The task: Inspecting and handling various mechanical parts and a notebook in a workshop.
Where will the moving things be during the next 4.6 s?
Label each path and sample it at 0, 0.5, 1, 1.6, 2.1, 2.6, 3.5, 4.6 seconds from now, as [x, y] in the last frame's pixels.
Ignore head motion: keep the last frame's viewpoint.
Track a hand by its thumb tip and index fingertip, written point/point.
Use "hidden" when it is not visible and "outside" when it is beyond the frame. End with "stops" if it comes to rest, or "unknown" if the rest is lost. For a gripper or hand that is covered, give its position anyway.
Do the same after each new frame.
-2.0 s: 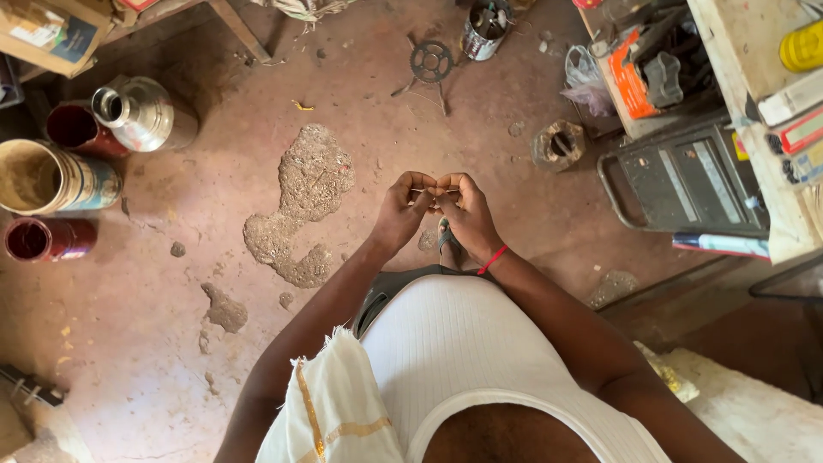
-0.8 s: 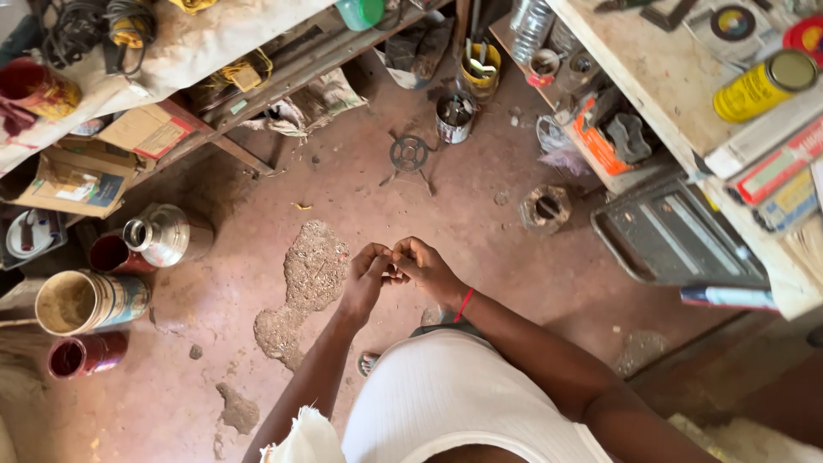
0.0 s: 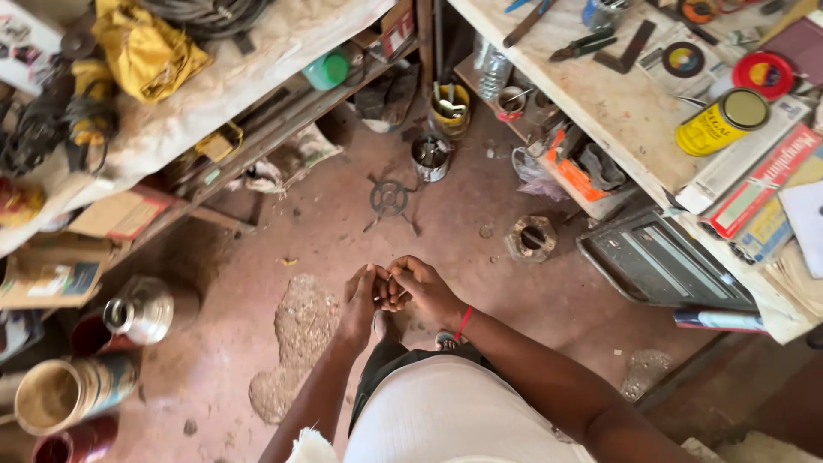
left hand: [371, 267]/[386, 278] [354, 201]/[366, 222] [374, 192]/[379, 212] [354, 191]/[359, 211] [362, 192]/[362, 218] [393, 215]/[394, 225] [570, 238]/[564, 261] [706, 222]/[703, 217]
right hand: [396, 270]/[389, 276] [382, 210]/[371, 222] [388, 200]/[373, 211] [372, 199]/[357, 208] [378, 205]/[367, 217] [394, 221]/[398, 221] [589, 269]/[572, 268] [720, 271]/[711, 267]

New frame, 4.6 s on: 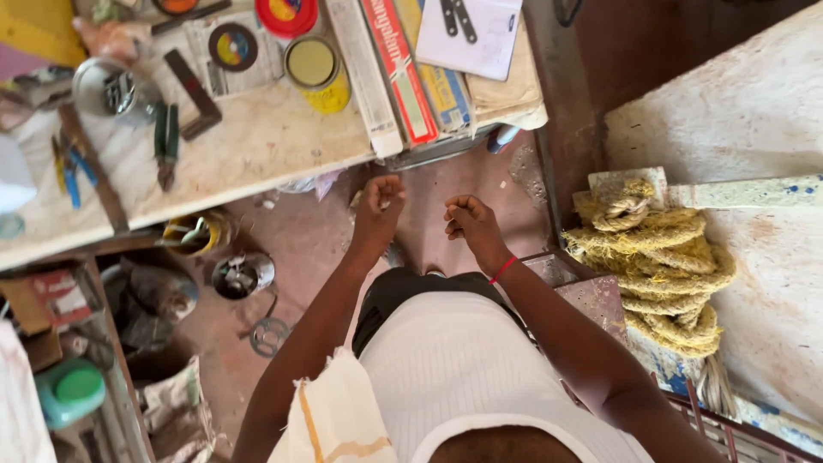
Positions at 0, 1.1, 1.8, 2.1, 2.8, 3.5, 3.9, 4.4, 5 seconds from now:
notebook with colorful cover: [469, 28] [469, 28] [465, 15] [468, 13] [464, 7] [472, 12] [468, 18] [473, 11] [474, 12]
pair of dark metal plates with holes: [457, 17] [457, 17] [443, 17] [451, 14] [499, 24] hidden hidden [500, 66] hidden
left hand: [402, 197]/[398, 185] [444, 84]/[411, 56] [436, 68]/[415, 68] [449, 65]/[418, 64] [429, 21]/[406, 4] [481, 32]/[469, 10] [464, 54]/[438, 26] [471, 54]/[448, 36] [456, 41]/[447, 39]
right hand: [453, 210]/[447, 209] [463, 37]/[469, 25] [443, 31]/[458, 15] [457, 25]/[461, 17] [505, 26]/[502, 19] outside outside [521, 4]/outside [523, 27]/[519, 22]

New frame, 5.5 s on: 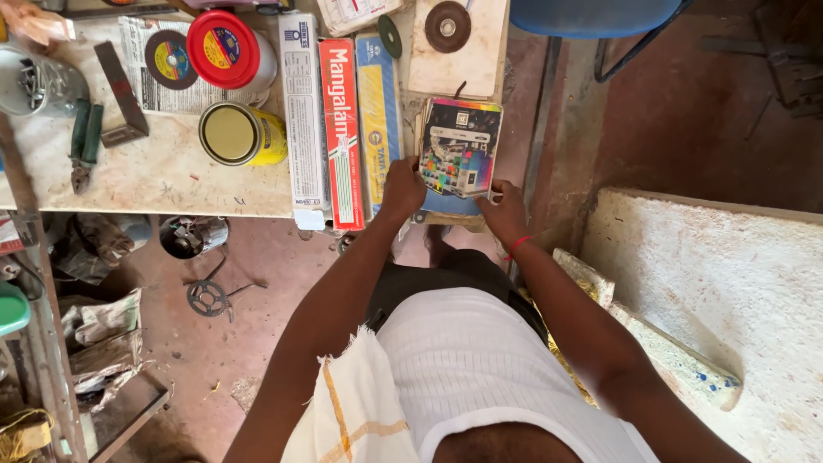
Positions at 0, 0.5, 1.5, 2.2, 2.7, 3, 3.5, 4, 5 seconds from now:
blue pen: hidden outside outside outside [457, 106] [445, 143] [417, 167] hidden hidden
small thin twig-like piece: hidden hidden [402, 162] [359, 183] [364, 190] [358, 218] [341, 251] hidden hidden
left hand: [417, 172]/[420, 163] [422, 177]/[422, 161] [415, 165]/[408, 141] [371, 176]/[366, 161] [375, 186]/[374, 174] [368, 217]/[369, 206] [332, 262]/[334, 248] [268, 331]/[270, 324] [260, 387]/[267, 377]
right hand: [479, 196]/[491, 181] [483, 178]/[495, 160] [470, 141]/[472, 126] outside/[481, 2] [459, 133]/[466, 140] [451, 165]/[460, 167] [353, 251]/[353, 242] [279, 360]/[280, 351] [199, 460]/[194, 447]

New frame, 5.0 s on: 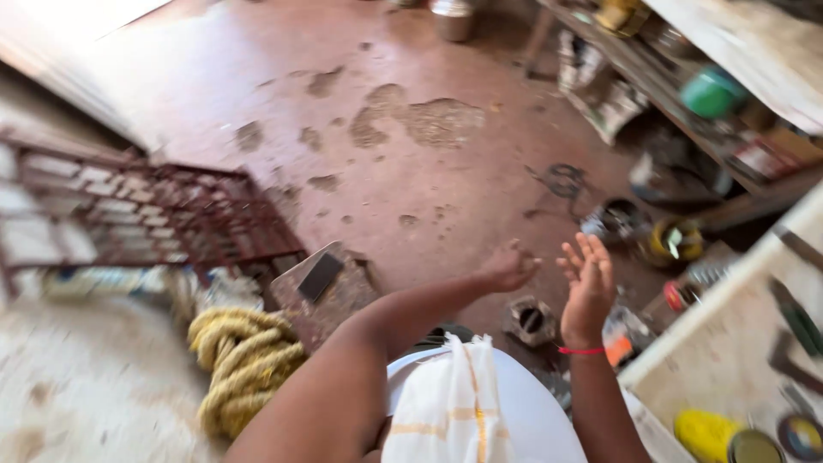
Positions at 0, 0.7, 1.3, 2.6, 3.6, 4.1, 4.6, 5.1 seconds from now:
left hand: [544, 263]/[535, 258] [590, 269]/[591, 260] [581, 245]/[573, 264] [503, 263]/[506, 275] [431, 139]/[430, 141] [424, 125]/[422, 126] [355, 122]/[350, 126] [269, 112]/[264, 119]
right hand: [596, 257]/[591, 238] [573, 286]/[568, 280] [610, 256]/[594, 243] [528, 275]/[513, 264] [444, 126]/[441, 128] [437, 108]/[430, 109] [382, 95]/[375, 97] [273, 76]/[270, 82]

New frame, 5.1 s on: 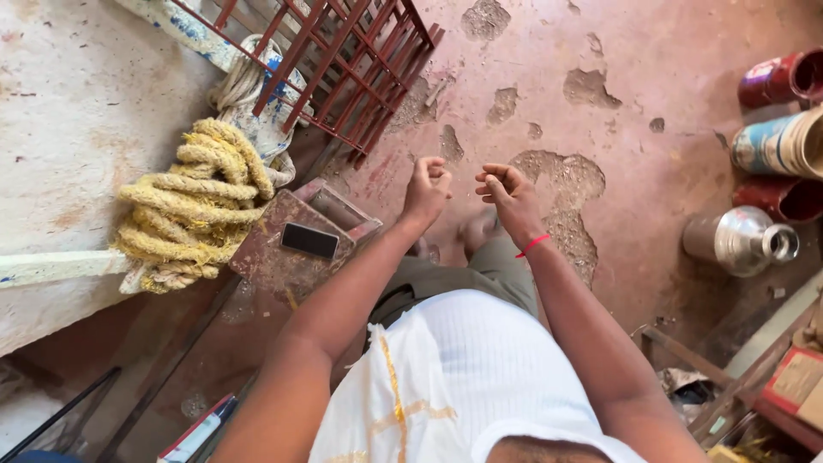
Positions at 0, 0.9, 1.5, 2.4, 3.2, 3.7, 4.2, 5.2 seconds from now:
short wooden stick: [436, 91] [436, 91] [442, 99] [567, 101] [580, 391] outside outside outside
small thin twig-like piece: hidden [474, 87] [465, 101] hidden hidden hidden hidden hidden
left hand: [448, 173]/[441, 162] [436, 92]/[432, 88] [441, 105]/[435, 102] [573, 109]/[558, 103] [588, 373]/[597, 366] outside outside outside
right hand: [491, 177]/[486, 168] [468, 84]/[470, 82] [467, 99]/[468, 98] [577, 106]/[565, 102] [582, 394]/[573, 380] outside outside outside

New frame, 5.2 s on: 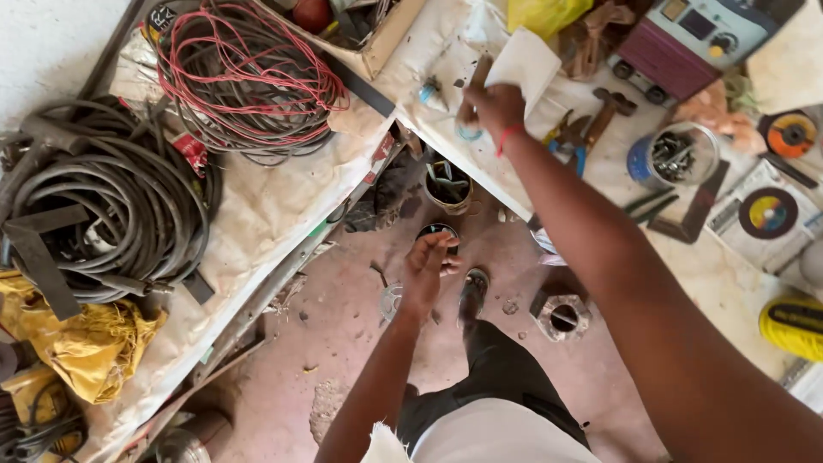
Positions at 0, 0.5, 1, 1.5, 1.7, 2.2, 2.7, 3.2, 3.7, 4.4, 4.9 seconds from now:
short wooden stick: [475, 89] [464, 44] [460, 55] hidden hidden hidden hidden hidden hidden hidden hidden
left hand: [442, 245]/[450, 241] [411, 268]/[418, 264] [408, 268]/[416, 264] [411, 283]/[426, 285] [373, 347]/[389, 323] [368, 425]/[343, 402] [362, 432]/[373, 407] outside/[397, 458] [429, 431]/[428, 418] stops
right hand: [464, 92]/[468, 106] [450, 49]/[469, 43] [474, 51]/[475, 45] [443, 340]/[448, 288] [409, 341]/[421, 343] [417, 423]/[425, 377] [436, 449]/[427, 420] outside outside/[553, 461] outside [513, 450]/[514, 438]

